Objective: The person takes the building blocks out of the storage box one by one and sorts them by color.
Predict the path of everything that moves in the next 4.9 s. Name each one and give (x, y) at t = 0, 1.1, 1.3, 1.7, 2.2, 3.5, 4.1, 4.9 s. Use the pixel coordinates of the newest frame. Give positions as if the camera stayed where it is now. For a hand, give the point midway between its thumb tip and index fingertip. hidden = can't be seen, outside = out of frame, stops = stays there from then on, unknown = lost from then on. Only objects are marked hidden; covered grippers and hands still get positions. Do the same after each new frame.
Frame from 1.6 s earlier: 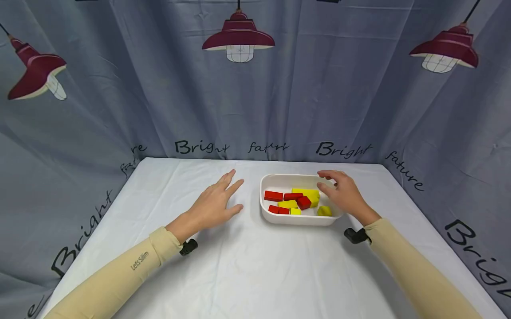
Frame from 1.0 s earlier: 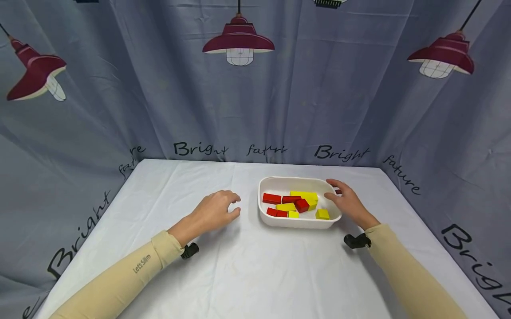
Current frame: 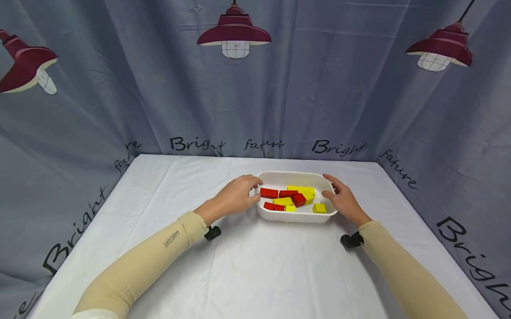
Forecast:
red rectangular block: (269, 193) (269, 193) (269, 193) (269, 193) (269, 193) (272, 195) (275, 194) (280, 183)
left hand: (267, 190) (284, 183) (285, 184) (284, 187) (281, 191) (274, 194) (276, 193) (282, 186)

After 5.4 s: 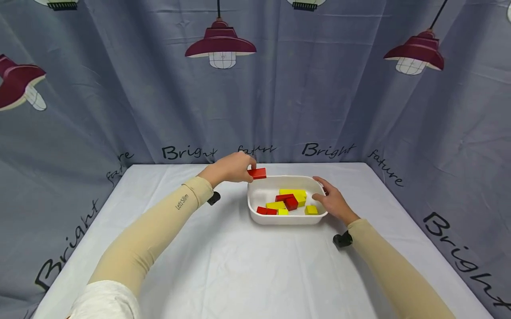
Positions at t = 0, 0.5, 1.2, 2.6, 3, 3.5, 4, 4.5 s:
red rectangular block: (257, 174) (229, 172) (202, 179) (188, 187) stops
left hand: (260, 176) (231, 175) (205, 181) (190, 188) (189, 188) (195, 182) (224, 171) (252, 176)

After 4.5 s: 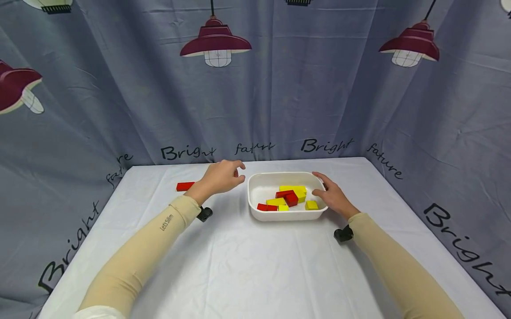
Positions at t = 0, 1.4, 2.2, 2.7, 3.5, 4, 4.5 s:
red cube block: (263, 207) (263, 207) (265, 208) (269, 204) (273, 199) stops
left hand: (250, 174) (276, 196) (269, 206) (272, 201) (278, 204) (281, 198) (280, 199)

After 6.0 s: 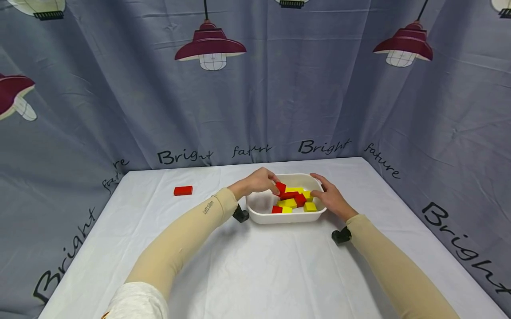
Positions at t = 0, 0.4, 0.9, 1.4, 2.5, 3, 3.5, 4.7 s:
red cube block: (280, 188) (280, 185) (270, 183) (251, 173) (205, 175) (201, 181) (202, 186) (202, 187)
left hand: (287, 190) (287, 186) (278, 183) (258, 173) (212, 174) (207, 179) (206, 185) (205, 186)

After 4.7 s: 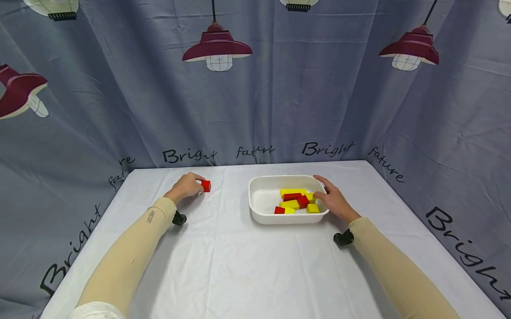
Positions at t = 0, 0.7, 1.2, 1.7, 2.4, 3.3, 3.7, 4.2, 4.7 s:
left hand: (209, 185) (211, 182) (231, 172) (252, 178) (279, 189) (284, 203) (285, 205) (283, 202) (280, 198)

